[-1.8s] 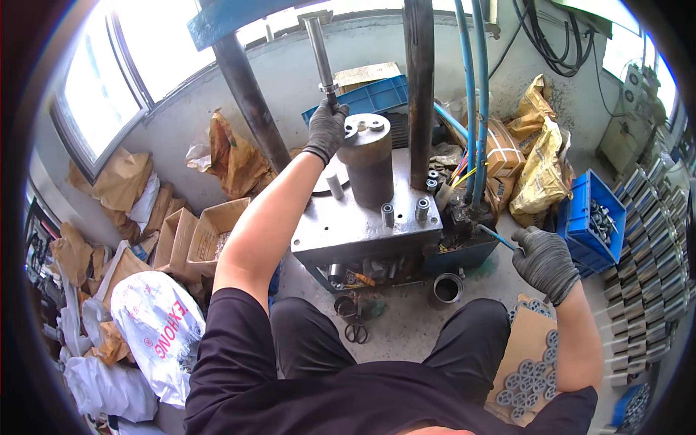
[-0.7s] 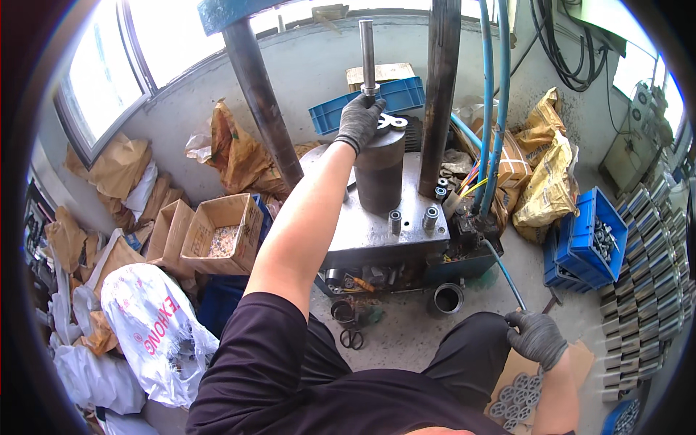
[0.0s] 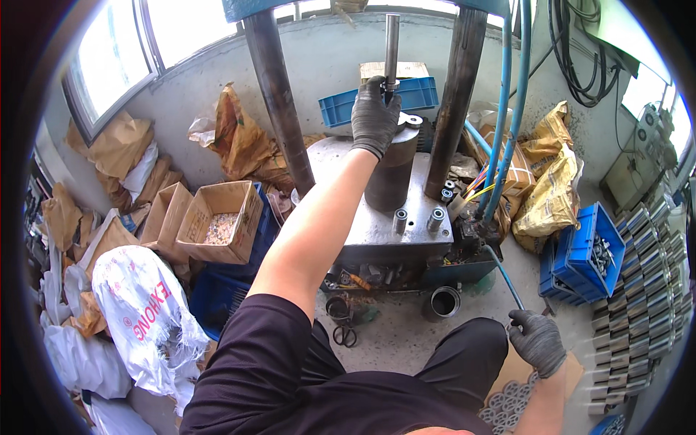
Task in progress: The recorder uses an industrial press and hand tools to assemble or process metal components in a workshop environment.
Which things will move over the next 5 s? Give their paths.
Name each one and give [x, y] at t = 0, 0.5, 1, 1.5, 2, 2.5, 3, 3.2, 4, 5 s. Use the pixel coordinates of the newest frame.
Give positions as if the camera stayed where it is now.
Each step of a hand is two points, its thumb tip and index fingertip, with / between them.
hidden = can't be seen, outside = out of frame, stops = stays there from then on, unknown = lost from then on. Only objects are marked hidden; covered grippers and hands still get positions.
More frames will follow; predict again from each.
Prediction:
blue press lever with ball knob: [508, 279] [509, 281] [510, 281] [510, 279] [536, 226] [512, 285] [513, 278] stops
steel sleeve tube: [391, 47] [392, 48] [393, 50] [393, 53] [395, 56] [393, 63] [392, 65] [392, 69] [390, 73] [391, 74]
steel shaft with spoked wheel: [388, 100] [389, 100] [391, 98] [393, 100] [395, 102] [393, 104] [391, 103] [392, 107] [392, 116] [392, 117]
left hand: [396, 97]/[382, 80] [394, 95]/[383, 84] [394, 95]/[383, 82] [396, 96]/[385, 85] [401, 98]/[386, 83] [399, 98]/[388, 82] [398, 100]/[386, 84] [399, 101]/[386, 87] [393, 97]/[391, 95] [386, 99]/[393, 95]
right hand: [516, 329]/[514, 315] [516, 330]/[515, 318] [516, 330]/[520, 327] [519, 324]/[522, 323] [569, 167]/[569, 159] [518, 344]/[515, 341] [522, 323]/[520, 312] [518, 332]/[516, 325] [520, 324]/[519, 317] [522, 325]/[520, 316]

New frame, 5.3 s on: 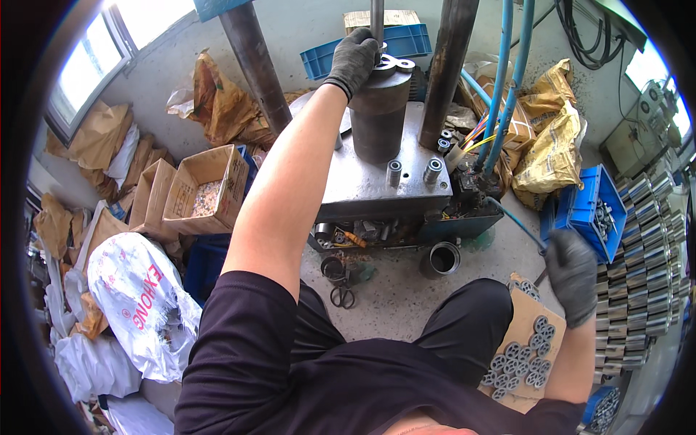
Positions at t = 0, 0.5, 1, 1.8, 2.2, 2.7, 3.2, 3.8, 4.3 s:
blue press lever with ball knob: [523, 226] [533, 170] [532, 169] [540, 180] [518, 217] [535, 231] stops
small ball bearing: [395, 165] [395, 165] [395, 165] [397, 167] [406, 192] [418, 230] [422, 203] hidden hidden
left hand: [372, 44]/[378, 39] [368, 40]/[373, 37] [359, 43]/[356, 37] [398, 173]/[399, 168] [410, 186]/[409, 181] [421, 221]/[423, 207] [369, 77]/[357, 66] [388, 56]/[379, 46] [385, 51]/[377, 45]
right hand: [554, 241]/[552, 232] [558, 93]/[561, 93] [551, 103]/[554, 99] [563, 124]/[568, 121] [516, 251]/[518, 234] [419, 238]/[422, 225] [418, 210]/[421, 203] [420, 189]/[425, 181] [405, 67]/[404, 61]

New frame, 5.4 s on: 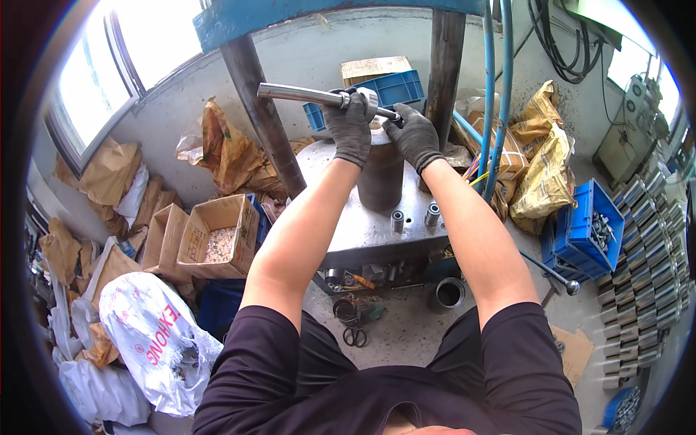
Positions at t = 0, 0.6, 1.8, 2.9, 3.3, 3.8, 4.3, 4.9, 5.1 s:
blue press lever with ball knob: [535, 262] [546, 263] [544, 212] [549, 256] [541, 265] [528, 278] stops
steel sleeve tube: [299, 94] [335, 46] [351, 29] [382, 26] [384, 24] [383, 24] [383, 27] stops
steel shaft with spoked wheel: [365, 104] [380, 91] [376, 84] [390, 84] stops
left hand: [358, 94]/[340, 92] [379, 79]/[367, 72] [388, 75]/[370, 67] [398, 71]/[387, 66] stops
right hand: [387, 123]/[396, 106] [533, 258]/[535, 250] [536, 139]/[537, 132] [546, 247]/[547, 229] [532, 280]/[526, 267] [523, 321]/[524, 318] [529, 313]/[529, 308] stops

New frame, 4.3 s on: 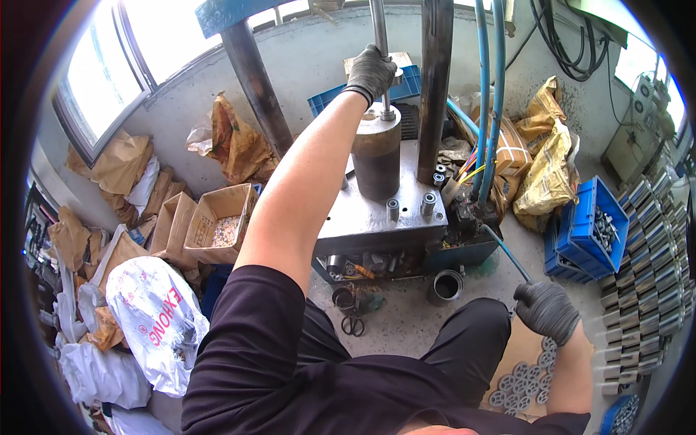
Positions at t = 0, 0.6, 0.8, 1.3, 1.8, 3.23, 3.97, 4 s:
blue press lever with ball knob: [509, 254] [510, 255] [510, 255] [519, 208] [508, 262] [512, 240] [519, 199] [519, 200]
steel sleeve tube: [378, 25] [377, 27] [380, 29] [380, 32] [380, 29] [378, 36] [321, 155] [314, 158]
steel shaft with spoked wheel: [387, 77] [386, 77] [388, 79] [388, 79] [388, 78] [386, 79] [406, 147] [410, 165]
left hand: [393, 64]/[384, 59] [392, 65]/[384, 61] [392, 66]/[384, 61] [393, 66]/[386, 61] [393, 67]/[384, 63] [393, 67]/[383, 63] [402, 143]/[393, 130] [399, 157]/[390, 142]
right hand: [521, 305]/[522, 301] [520, 304]/[518, 296] [521, 306]/[518, 299] [547, 151]/[545, 142] [514, 318]/[513, 311] [541, 241]/[540, 233] [538, 135]/[538, 129] [538, 136]/[538, 130]

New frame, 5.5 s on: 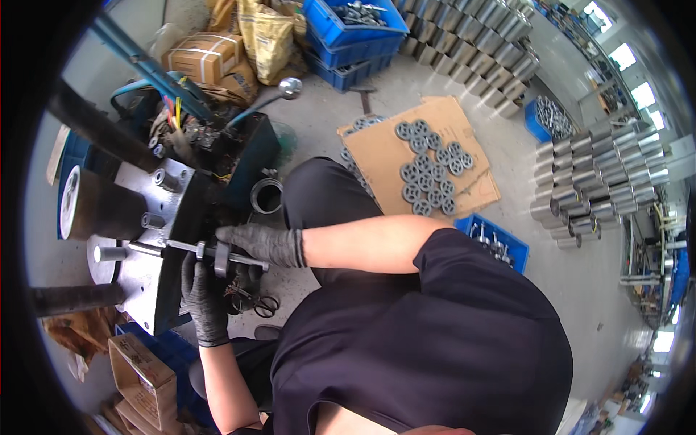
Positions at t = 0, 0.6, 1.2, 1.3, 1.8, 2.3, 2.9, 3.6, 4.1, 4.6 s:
steel shaft with spoked wheel: [221, 258] [456, 181] [528, 262] [520, 267] [504, 279] hidden hidden hidden hidden hidden
left hand: [208, 263]/[201, 248] [212, 249]/[212, 239] [238, 255]/[237, 244] [235, 261]/[235, 250] [239, 261]/[238, 249] [151, 310]/[144, 299] [288, 390]/[290, 389] [312, 373]/[311, 378] [316, 359]/[319, 363] [292, 396]/[297, 392]
right hand: [219, 229]/[219, 251] [469, 168]/[452, 170] [529, 252]/[523, 258] [526, 261]/[519, 266] [516, 262]/[514, 270] [452, 126]/[450, 119] [245, 182]/[235, 180] [264, 169]/[261, 168] [262, 169]/[261, 167] [239, 201]/[233, 195]

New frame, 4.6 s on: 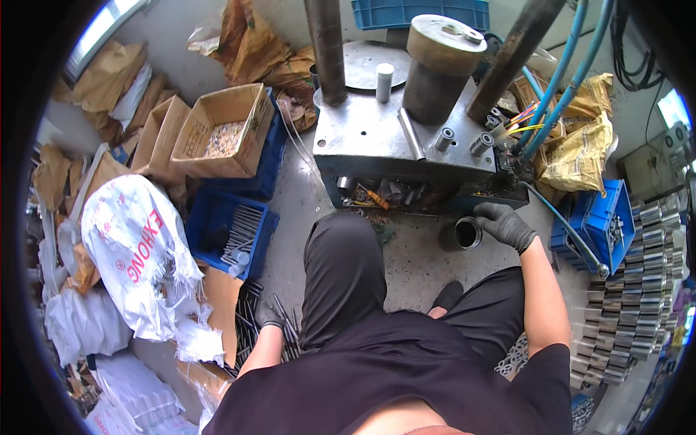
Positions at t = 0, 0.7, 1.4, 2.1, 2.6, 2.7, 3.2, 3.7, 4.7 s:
small ball bearing: [486, 139] [481, 139] [484, 142] [475, 171] hidden hidden hidden hidden hidden
dark steel shaft: hidden [392, 122] [459, 173] [467, 178] [516, 240] [537, 273] [496, 377] [487, 376] [475, 368]
left hand: [262, 298]/[267, 301] [434, 139]/[434, 122] [446, 190]/[448, 192] [452, 203]/[449, 190] [455, 218]/[464, 206] [454, 221]/[463, 210] [441, 231]/[450, 222] [433, 231]/[441, 224] [415, 239]/[423, 231]
right hand: [479, 221]/[477, 211] [477, 149]/[483, 136] [490, 146]/[485, 138] [491, 167]/[480, 153] [520, 228]/[513, 233] [539, 261]/[531, 264] [510, 375]/[501, 374] [495, 377]/[489, 375] [482, 369]/[484, 362]

